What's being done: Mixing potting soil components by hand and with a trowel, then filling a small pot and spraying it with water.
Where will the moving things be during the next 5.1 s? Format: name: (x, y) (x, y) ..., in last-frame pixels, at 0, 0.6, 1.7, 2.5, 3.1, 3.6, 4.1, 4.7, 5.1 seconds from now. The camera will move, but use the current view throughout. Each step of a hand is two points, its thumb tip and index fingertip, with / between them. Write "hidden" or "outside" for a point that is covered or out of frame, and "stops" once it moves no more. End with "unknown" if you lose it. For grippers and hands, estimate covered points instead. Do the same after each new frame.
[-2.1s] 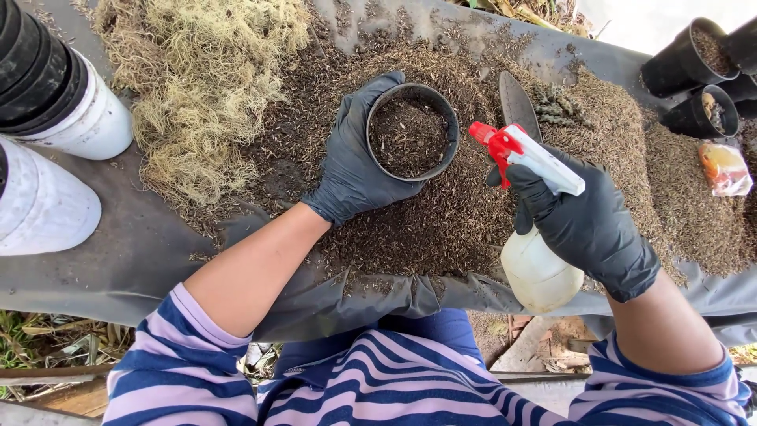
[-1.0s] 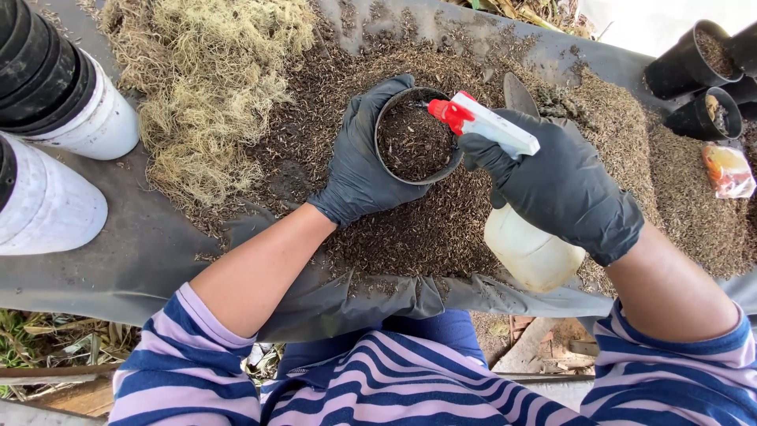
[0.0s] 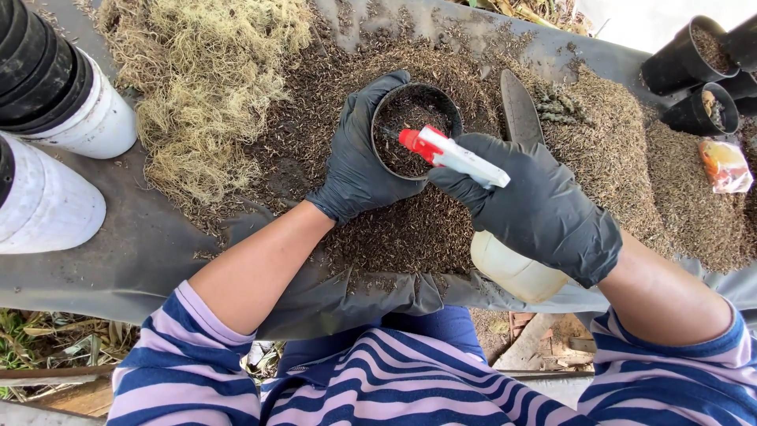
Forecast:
white spray bottle with red nozzle: (509, 243) (531, 258) (548, 255) (554, 248) (545, 261) (540, 247) (553, 251) (542, 267) (534, 243)
right hand: (440, 182)/(442, 150) (465, 212)/(468, 170) (492, 194)/(487, 166) (505, 181)/(505, 153) (479, 206)/(485, 175) (485, 185)/(491, 157) (501, 182)/(506, 159) (487, 211)/(487, 181) (470, 175)/(465, 149)

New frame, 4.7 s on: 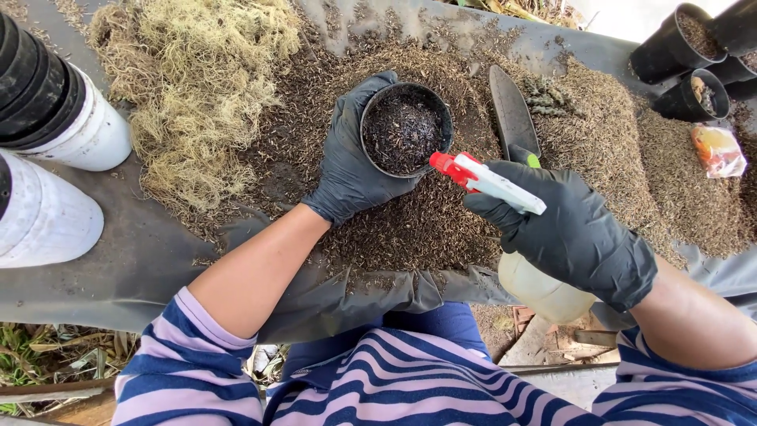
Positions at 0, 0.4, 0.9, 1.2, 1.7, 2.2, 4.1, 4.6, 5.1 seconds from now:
white spray bottle with red nozzle: (537, 258) (527, 234) (520, 226) (509, 233) (545, 261) (554, 254) (581, 196) (581, 22) (566, 27)
small black pot filled with soil: (406, 130) (406, 129) (405, 131) (406, 131) (406, 131) (405, 131) (389, 114) (370, 100) (357, 93)
left hand: (424, 164)/(386, 85) (426, 162)/(387, 85) (426, 162)/(387, 83) (422, 163)/(388, 85) (422, 166)/(386, 86) (426, 163)/(385, 85) (416, 151)/(366, 67) (398, 137)/(337, 58) (392, 129)/(324, 55)
right hand: (479, 205)/(479, 176) (461, 170)/(455, 145) (456, 153)/(453, 136) (436, 167)/(438, 146) (473, 202)/(471, 172) (494, 190)/(492, 168) (613, 91)/(585, 61) outside outside

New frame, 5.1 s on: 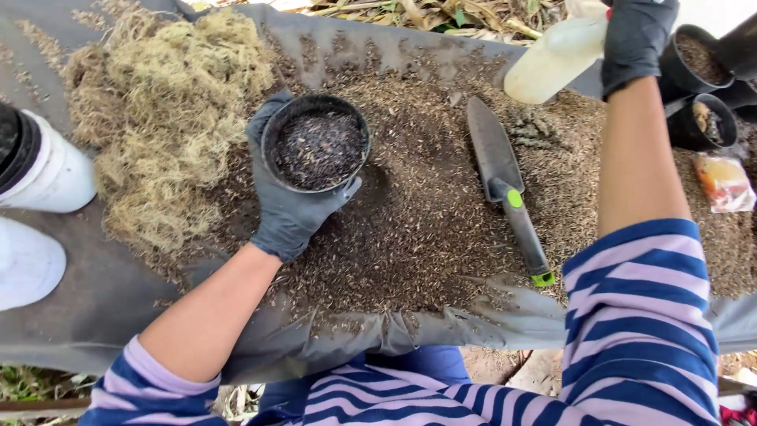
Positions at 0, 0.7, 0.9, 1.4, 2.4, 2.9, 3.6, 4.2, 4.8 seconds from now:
small black pot filled with soil: (316, 144) (288, 124) (276, 111) outside (288, 33) stops
pile of dark soil mixed with rice husks: (396, 207) (396, 207) (396, 207) (396, 207) (396, 207) (396, 207) (389, 201) (380, 197) (380, 193)
left hand: (356, 177)/(280, 108) (255, 113)/(252, 85) (239, 98)/(261, 69) (285, 130)/(249, 100) (293, 139)/(256, 100) (298, 115)/(304, 96) (411, 233)/(428, 162) (352, 266)/(277, 173) (321, 100)/(329, 88)
right hand: outside/(621, 0) (315, 159)/(320, 38) (276, 151)/(258, 33) (277, 24)/outside unknown

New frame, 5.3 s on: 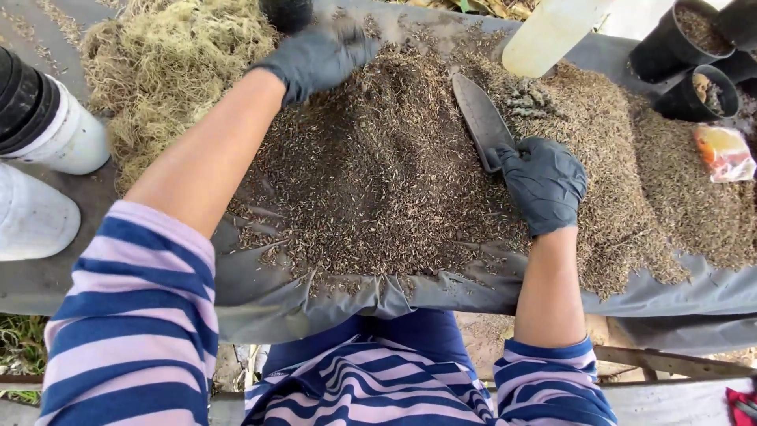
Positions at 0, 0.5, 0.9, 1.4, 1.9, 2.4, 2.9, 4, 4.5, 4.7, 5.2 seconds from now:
metal trowel with grey and green handle: (497, 154) (504, 153) (508, 123) (484, 92) (473, 48) (425, 64) (475, 97) (396, 202) (460, 230) (452, 263) (442, 131)
left hand: (382, 50)/(363, 47) (443, 87)/(427, 55) (404, 91)/(401, 57) (315, 41)/(321, 32) (289, 34)/(302, 42) (276, 34)/(309, 36) (283, 49)/(311, 48) unknown
right hand: (495, 145)/(509, 153) (494, 160)/(499, 154) (512, 142)/(522, 153) (496, 122)/(492, 120) (495, 79)/(488, 72) (444, 83)/(433, 80) (490, 96)/(508, 101) (415, 198)/(426, 183) (473, 227)/(472, 216) (457, 260)/(453, 242) (454, 146)/(463, 120)

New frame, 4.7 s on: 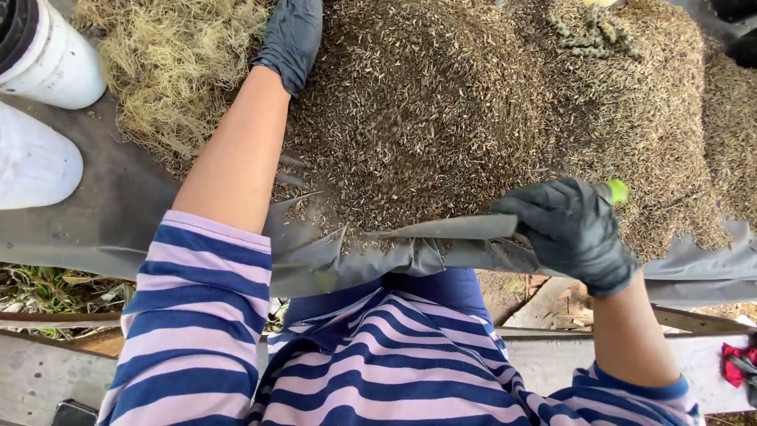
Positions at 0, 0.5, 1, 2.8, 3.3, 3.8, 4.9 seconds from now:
metal trowel with grey and green handle: (497, 222) (510, 67) (577, 181) (558, 21) (581, 20) (570, 22) (574, 18)
pile of dark soil mixed with rice husks: (420, 112) (414, 121) (431, 118) (406, 103) (413, 110) (421, 102) (417, 115)
right hand: (501, 220)/(499, 199) (520, 87)/(538, 53) (557, 205)/(573, 161) (537, 56)/outside (556, 48)/outside (546, 50)/outside (552, 45)/outside

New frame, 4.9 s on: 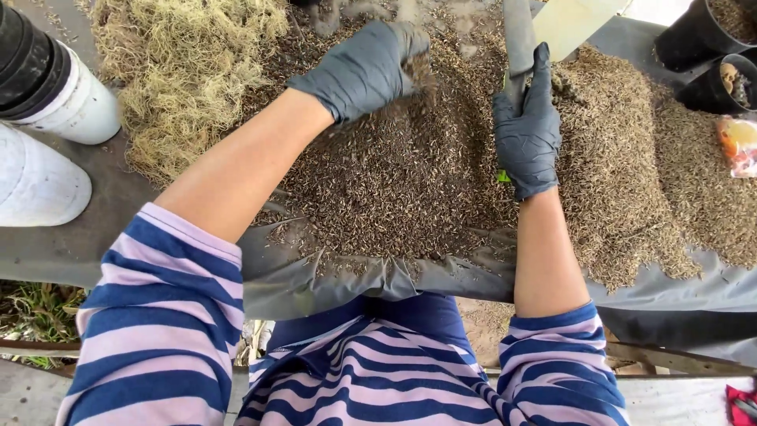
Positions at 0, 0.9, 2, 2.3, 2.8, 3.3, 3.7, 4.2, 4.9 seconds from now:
metal trowel with grey and green handle: (518, 69) (510, 76) (514, 79) (516, 77) (501, 79) (507, 79) (501, 79) (503, 78) (471, 77)
left hand: (410, 73)/(404, 75) (409, 106)/(414, 89) (445, 78)/(432, 96) (354, 67)/(352, 49) (348, 179)/(286, 116) (315, 134)/(278, 81) (345, 116)/(301, 67) (321, 43)/(302, 27) outside
right hand: (502, 91)/(544, 47) (495, 94)/(536, 51) (498, 97)/(537, 51) (500, 98)/(543, 51) (489, 102)/(522, 56) (496, 100)/(531, 54) (489, 101)/(521, 56) (490, 102)/(522, 56) (468, 110)/(468, 83)

